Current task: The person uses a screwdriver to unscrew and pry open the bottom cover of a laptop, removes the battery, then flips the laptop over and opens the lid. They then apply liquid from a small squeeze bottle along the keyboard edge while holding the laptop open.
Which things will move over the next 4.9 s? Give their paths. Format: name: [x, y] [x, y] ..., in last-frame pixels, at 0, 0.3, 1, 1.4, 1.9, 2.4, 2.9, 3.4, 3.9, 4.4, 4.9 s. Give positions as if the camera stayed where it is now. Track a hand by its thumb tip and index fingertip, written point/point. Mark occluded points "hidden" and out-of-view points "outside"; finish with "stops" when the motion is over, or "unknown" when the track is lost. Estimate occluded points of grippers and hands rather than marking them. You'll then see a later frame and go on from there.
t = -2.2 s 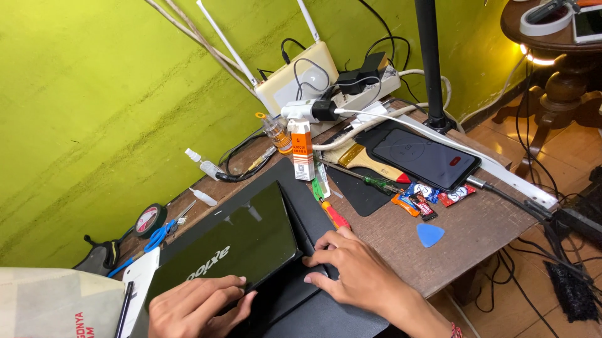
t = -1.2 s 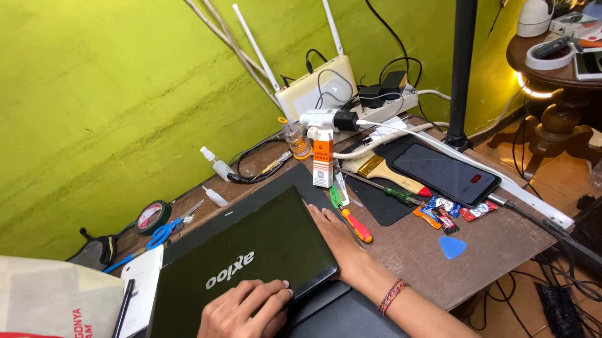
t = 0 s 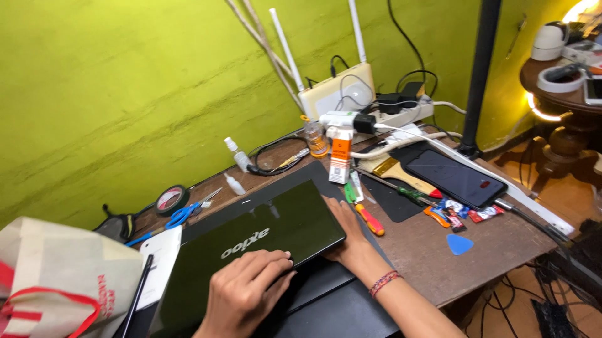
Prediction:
black Axioo laptop: [249, 255] [250, 260] [256, 254] [261, 252] [259, 251] [263, 248] [260, 249] [264, 252] [267, 247] [253, 251] [254, 251]
left hand: [291, 271]/[286, 267] outside [188, 305]/[163, 257] [181, 306]/[172, 263] [182, 293]/[170, 261] [185, 278]/[171, 261] [182, 279]/[173, 270] [210, 271]/[194, 265] [203, 272]/[192, 270] [192, 264]/[188, 268] [185, 263]/[189, 272]
right hand: [316, 239]/[309, 201] [315, 237]/[309, 216] [288, 238]/[286, 213] [321, 246]/[320, 221] [288, 233]/[295, 203] [296, 223]/[306, 189] [288, 222]/[298, 188] [304, 216]/[308, 189] [337, 214]/[327, 201] [307, 182]/[299, 181] [283, 214]/[301, 193]

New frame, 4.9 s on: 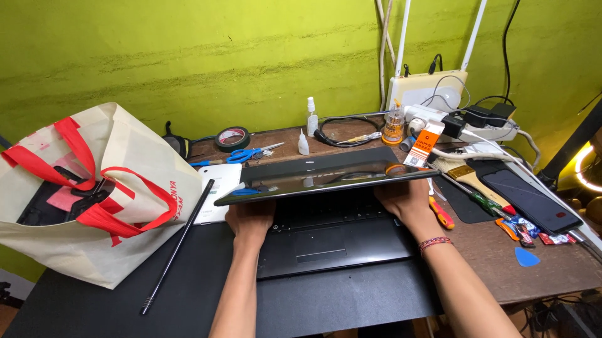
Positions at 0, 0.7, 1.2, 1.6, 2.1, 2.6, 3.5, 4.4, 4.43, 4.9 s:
black Axioo laptop: [327, 207] [326, 209] [326, 211] [325, 212] [324, 210] [326, 214] [323, 208] [320, 195] stops
left hand: [263, 196]/[260, 206] [262, 195]/[259, 209] [261, 202]/[257, 208] [251, 201]/[249, 210] [243, 209]/[245, 220] [241, 214]/[246, 227] [241, 199]/[255, 216] [235, 176]/[259, 194] stops
right hand: [364, 183]/[383, 170] [376, 179]/[390, 179] [399, 173]/[389, 164] [384, 185]/[385, 181] [386, 177]/[378, 174] [390, 167]/[382, 171] [396, 167]/[391, 181] [395, 157]/[384, 166] stops

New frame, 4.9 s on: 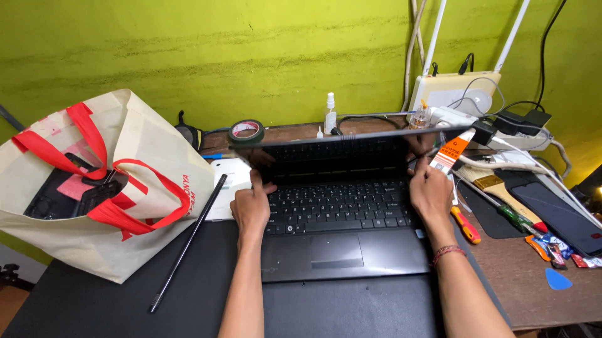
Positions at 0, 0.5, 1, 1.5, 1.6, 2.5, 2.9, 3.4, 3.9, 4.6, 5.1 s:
left hand: [253, 170]/[275, 187] [250, 176]/[270, 186] [255, 177]/[258, 171] [262, 167]/[260, 168] [260, 167]/[260, 166] [249, 165]/[264, 176] [251, 162]/[263, 175] [251, 159]/[256, 168] stops
right hand: [423, 156]/[408, 167] [425, 161]/[411, 170] [420, 155]/[405, 156] [420, 140]/[407, 149] [419, 146]/[405, 156] [421, 149]/[409, 156] [418, 145]/[406, 154] [420, 146]/[410, 153] stops

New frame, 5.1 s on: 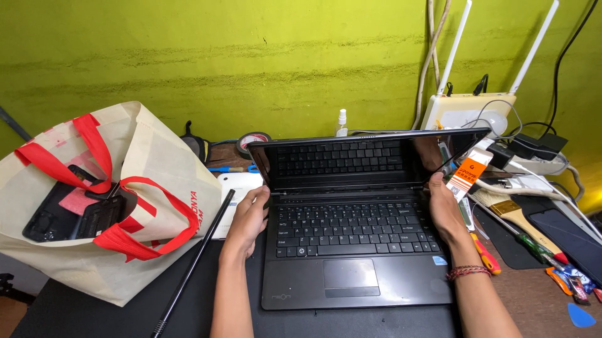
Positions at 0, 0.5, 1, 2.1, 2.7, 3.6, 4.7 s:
black Axioo laptop: [351, 209] [351, 208] [349, 208] [354, 210] [370, 209] stops
left hand: [267, 188]/[266, 187] [277, 197]/[266, 188] [268, 187]/[268, 186] [268, 185]/[266, 184] [262, 224]/[267, 215] [252, 235]/[250, 196] [263, 238]/[264, 226]
right hand: [440, 168]/[427, 177] [440, 171]/[427, 178] [441, 168]/[427, 176] [436, 173]/[430, 182] [289, 221]/[285, 209] [269, 217]/[267, 203] [270, 219]/[267, 203]

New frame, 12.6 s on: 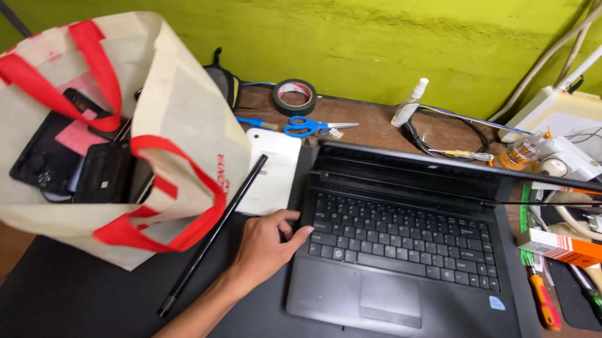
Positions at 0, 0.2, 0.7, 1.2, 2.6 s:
small white squeeze bottle: hidden [432, 262] [340, 229] [340, 220] [338, 216]
left hand: [307, 229]/[299, 216] [306, 234]/[301, 217] [300, 235]/[297, 216] [289, 224]/[298, 212] [289, 217]/[294, 223]
right hand: [528, 240]/[551, 195] [438, 277]/[455, 239] [339, 236]/[340, 218] [336, 225]/[334, 218] [329, 222]/[325, 218]

